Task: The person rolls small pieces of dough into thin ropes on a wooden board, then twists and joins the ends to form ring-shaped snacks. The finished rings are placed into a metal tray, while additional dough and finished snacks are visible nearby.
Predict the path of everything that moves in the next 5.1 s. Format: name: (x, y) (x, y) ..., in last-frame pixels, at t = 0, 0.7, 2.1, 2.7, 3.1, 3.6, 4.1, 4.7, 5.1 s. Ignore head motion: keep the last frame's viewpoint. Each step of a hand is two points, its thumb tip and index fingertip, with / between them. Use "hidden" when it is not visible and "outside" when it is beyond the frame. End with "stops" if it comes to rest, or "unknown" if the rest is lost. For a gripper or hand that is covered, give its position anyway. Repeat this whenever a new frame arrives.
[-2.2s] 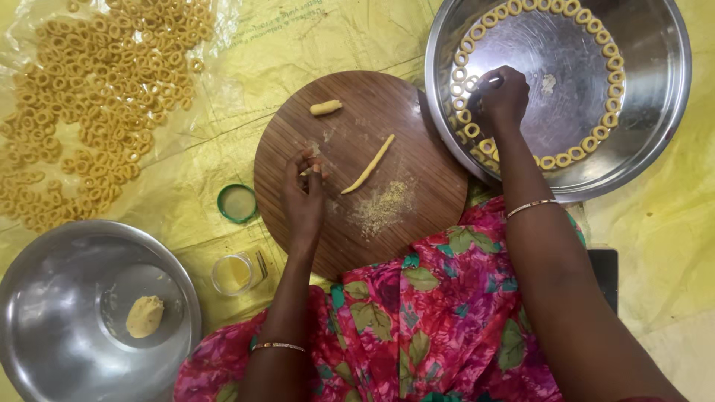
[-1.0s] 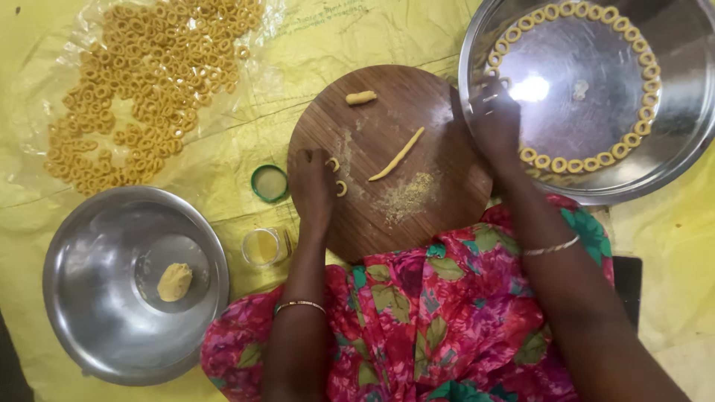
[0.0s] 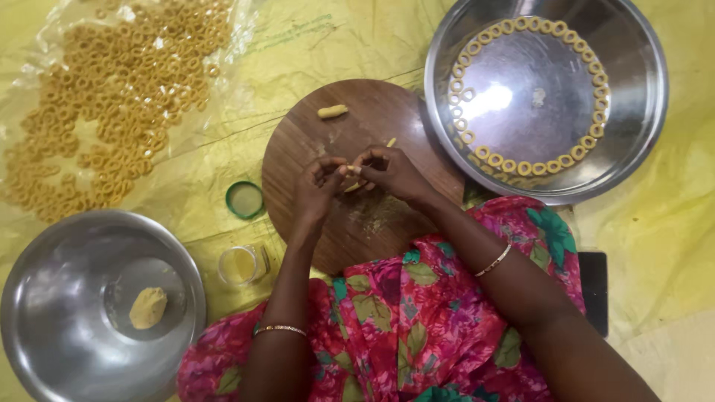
small dough ring: (353, 169) (474, 107) stops
small dough ring: hidden hidden (317, 203) (343, 175) (359, 169) (484, 119) (477, 124) stops
left hand: (344, 168)/(342, 160) (332, 162)/(329, 152) (311, 183)/(312, 177) (336, 175)/(328, 161) (348, 170)/(347, 163) (339, 165)/(337, 153) stops
right hand: (360, 169)/(359, 168) (482, 111)/(481, 108) (486, 113)/(484, 113) (380, 162)/(378, 153) (367, 169)/(368, 165) (494, 119)/(494, 118) (489, 116)/(485, 115) (489, 120)/(485, 123) (496, 115)/(491, 116)

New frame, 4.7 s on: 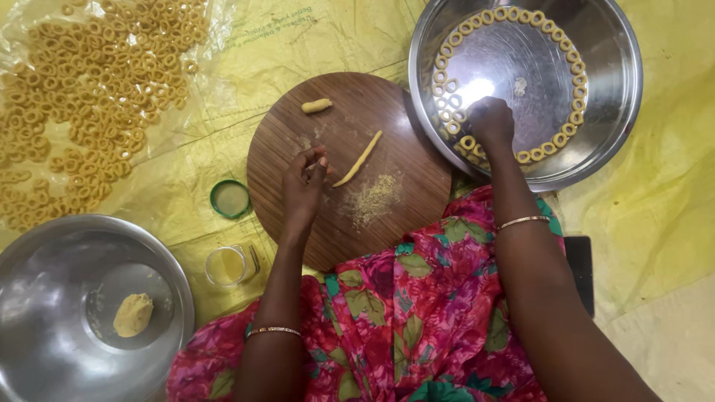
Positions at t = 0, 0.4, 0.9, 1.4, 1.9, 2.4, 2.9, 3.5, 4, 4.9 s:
long dough rope: (361, 161) (361, 161) (355, 166) (346, 176) (341, 152) (336, 157) (338, 168) (330, 162) (331, 171) (328, 172)
tiny dough scrap: (311, 168) (308, 169) hidden hidden hidden hidden (239, 187) (249, 179) (251, 176) (245, 180)
left hand: (325, 159)/(323, 148) (321, 160)/(319, 150) (334, 188)/(329, 178) (306, 186)/(308, 173) (261, 176)/(258, 163) (268, 182)/(265, 170) (251, 176)/(253, 165) (259, 169)/(261, 157) stops
right hand: (474, 111)/(470, 113) (480, 105)/(475, 107) (378, 155)/(368, 143) (379, 182)/(370, 158) (343, 173)/(352, 134) (334, 174)/(339, 137) (327, 198)/(327, 157) (308, 195)/(312, 151) (308, 216)/(312, 172) (298, 218)/(288, 188)

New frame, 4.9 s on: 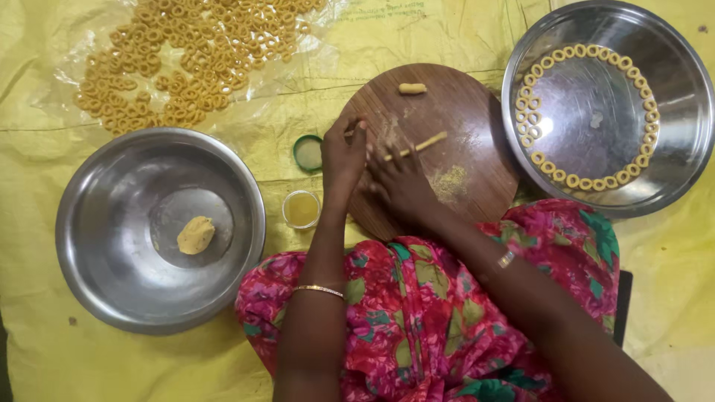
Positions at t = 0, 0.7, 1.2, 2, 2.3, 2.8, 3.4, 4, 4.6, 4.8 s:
long dough rope: (411, 150) (415, 160) (405, 138) (416, 156) (418, 151) (418, 150) (425, 161) (425, 159) (425, 149) (427, 152)
tiny dough scrap: (349, 133) (351, 136) (346, 136) hidden hidden (354, 138) (355, 128) (361, 128) (359, 129) (368, 128)
left hand: (364, 123)/(365, 117) (365, 126)/(365, 120) (360, 125)/(360, 121) (421, 228)/(424, 219) (433, 234)/(439, 221) (359, 127)/(363, 118) (356, 127)/(360, 119) (363, 126)/(368, 120) (361, 127)/(366, 119) (369, 126)/(374, 119)
right hand: (372, 185)/(369, 155) (382, 202)/(373, 173) (376, 165)/(380, 128) (401, 190)/(406, 155) (404, 177)/(412, 142) (411, 172)/(422, 136) (429, 192)/(440, 155) (456, 180)/(461, 149) (456, 172)/(470, 137) (458, 169)/(474, 134)

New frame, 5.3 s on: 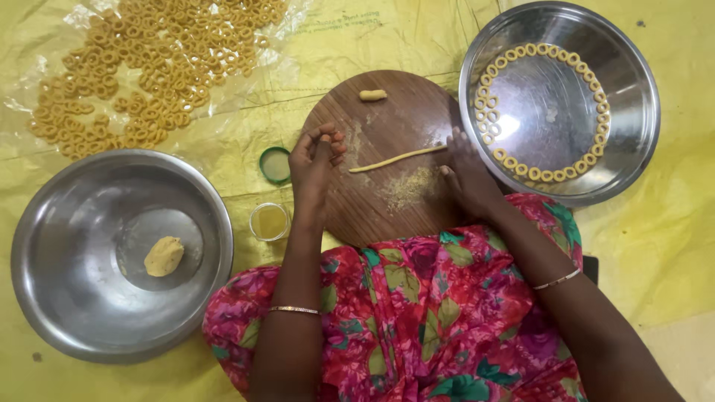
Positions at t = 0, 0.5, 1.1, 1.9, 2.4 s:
long dough rope: (400, 157) (398, 136) (393, 138) (392, 146) (389, 140)
right hand: (439, 175)/(445, 142) (400, 157)/(410, 123) (379, 157)/(387, 122) (370, 176)/(375, 140) (351, 168)/(358, 132)

